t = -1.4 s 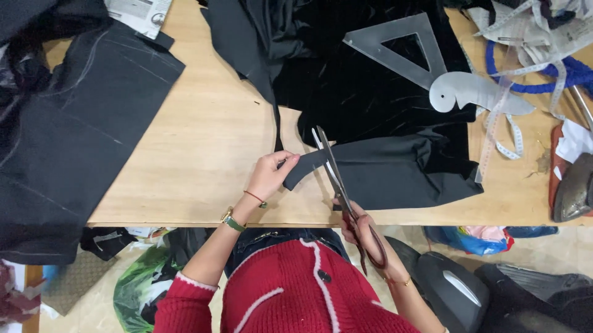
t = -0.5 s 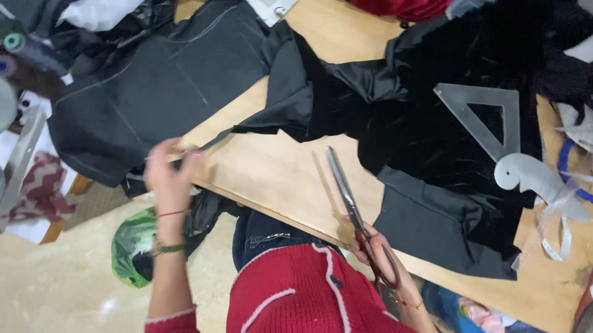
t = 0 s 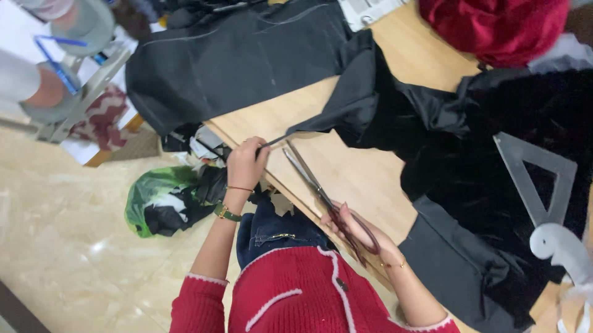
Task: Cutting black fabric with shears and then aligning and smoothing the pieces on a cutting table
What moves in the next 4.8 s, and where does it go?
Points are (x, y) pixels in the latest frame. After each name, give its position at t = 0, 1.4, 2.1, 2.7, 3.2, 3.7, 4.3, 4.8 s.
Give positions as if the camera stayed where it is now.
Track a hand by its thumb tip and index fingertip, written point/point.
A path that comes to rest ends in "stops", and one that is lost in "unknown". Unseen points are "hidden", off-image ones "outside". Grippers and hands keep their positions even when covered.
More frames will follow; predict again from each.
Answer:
tailor's shears: (332, 205) (429, 238) outside outside stops
large black velvet fabric: (463, 166) (471, 184) (471, 184) (471, 184) (471, 184) (471, 184) (493, 183) (493, 173)
clear triangle ruler: (539, 176) (539, 176) (539, 176) (539, 176) (539, 176) (531, 174) outside outside
French curve ruler: (562, 250) (562, 250) (562, 250) (590, 270) outside outside stops
left hand: (270, 150)/(265, 147) (285, 145)/(279, 126) (369, 174)/(374, 148) (367, 174)/(361, 148) (367, 171)/(361, 147) (367, 171)/(360, 146) (372, 156)/(356, 131) (270, 90)/(275, 84)
right hand: (341, 199)/(318, 214) (425, 245)/(407, 244) (538, 332)/outside (534, 250)/(570, 241) (571, 275)/(576, 273) (541, 199)/(564, 205) outside (435, 248)/(456, 225)

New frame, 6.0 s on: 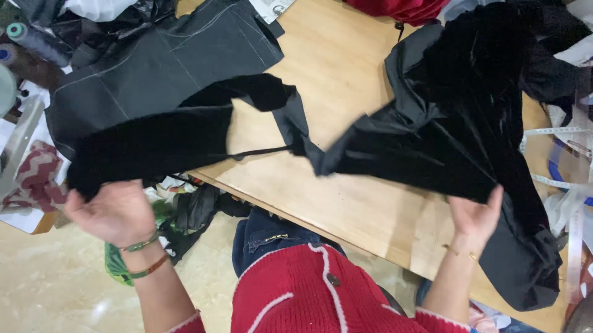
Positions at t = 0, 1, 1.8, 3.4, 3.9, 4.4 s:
large black velvet fabric: (445, 130) (453, 135) (453, 135) (447, 128) (449, 105) (451, 71)
left hand: (77, 189)/(94, 187) (225, 92)/(211, 81) (346, 132)/(342, 144) (304, 11)/(317, 20) unknown
right hand: (500, 179)/(483, 172) (470, 212)/(465, 205) (478, 202)/(460, 192) outside unknown

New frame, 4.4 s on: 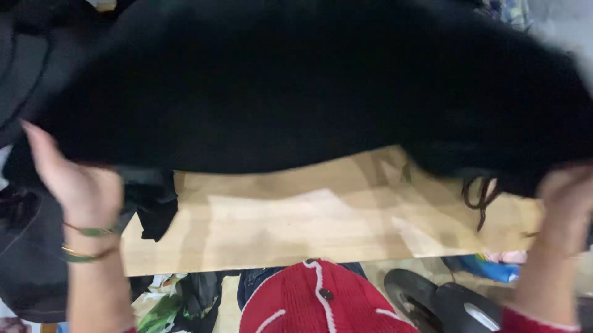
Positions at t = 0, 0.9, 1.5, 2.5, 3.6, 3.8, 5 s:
large black velvet fabric: (306, 88) (323, 144) (316, 158) (305, 126) (311, 117) (304, 110) (308, 135)
left hand: (35, 127)/(61, 88) (134, 229)/(136, 229) (144, 262)/(168, 273) (134, 138)/(148, 157) (197, 183)/(212, 175) (182, 184)/(192, 172) (76, 116)/(105, 105)
right hand: (586, 162)/(551, 169) (457, 225)/(448, 210) (480, 244)/(478, 240) (472, 96)/(470, 122) (423, 165)/(409, 163) (450, 158)/(428, 151) unknown

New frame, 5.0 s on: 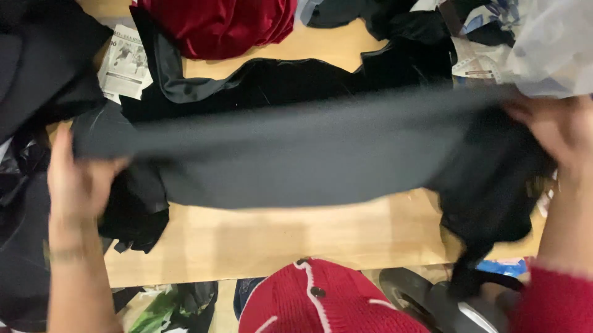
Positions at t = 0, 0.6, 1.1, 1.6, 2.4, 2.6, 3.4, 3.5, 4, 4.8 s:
large black velvet fabric: (306, 139) (308, 122) (310, 109) (302, 135) (296, 145) (292, 140) (292, 140) (292, 140) (292, 140) (285, 143)

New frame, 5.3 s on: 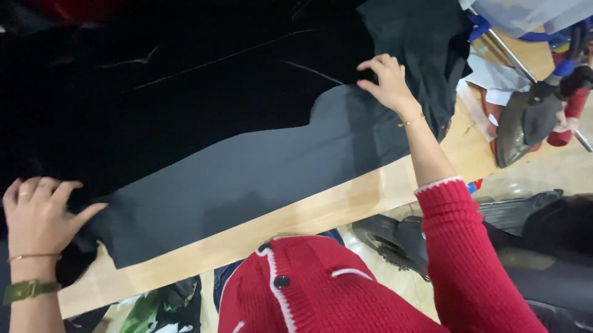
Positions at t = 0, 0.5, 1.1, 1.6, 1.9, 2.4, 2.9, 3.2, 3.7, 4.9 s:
left hand: (103, 204)/(74, 188) (94, 193)/(85, 174) (145, 175)/(128, 153) (120, 194)/(101, 186) (101, 195)/(99, 192) (102, 191)/(98, 193) (112, 201)/(100, 197) (87, 208)/(81, 209) (91, 183)/(85, 183) (124, 236)/(111, 240)
right hand: (360, 82)/(359, 70) (372, 55)/(368, 44) (366, 52)/(356, 42) (381, 50)/(392, 44) (392, 49)/(392, 54) (371, 68)/(367, 61) (362, 85)/(365, 82) (393, 98)/(393, 100) (345, 77)/(348, 75) (410, 148)/(404, 146)

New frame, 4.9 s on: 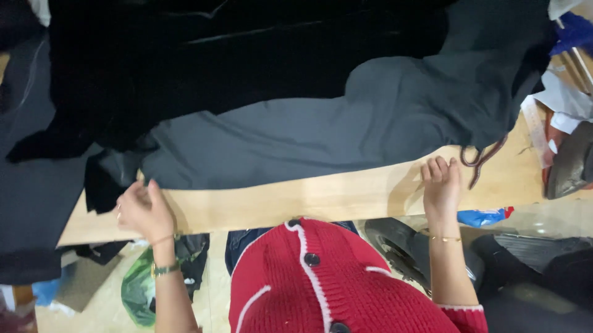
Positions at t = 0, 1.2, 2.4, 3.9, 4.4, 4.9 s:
large black velvet fabric: (292, 83) (292, 88) (302, 10) (290, 83) stops
left hand: (155, 182)/(143, 183) (151, 197)/(144, 210) (25, 97)/(33, 78) (218, 140)/(202, 121) (215, 154)/(180, 132) (192, 163)/(175, 150)
right hand: (451, 158)/(444, 155) (449, 135)/(449, 133) outside (515, 149)/(528, 147) (391, 115)/(409, 91) (379, 133)/(395, 110)

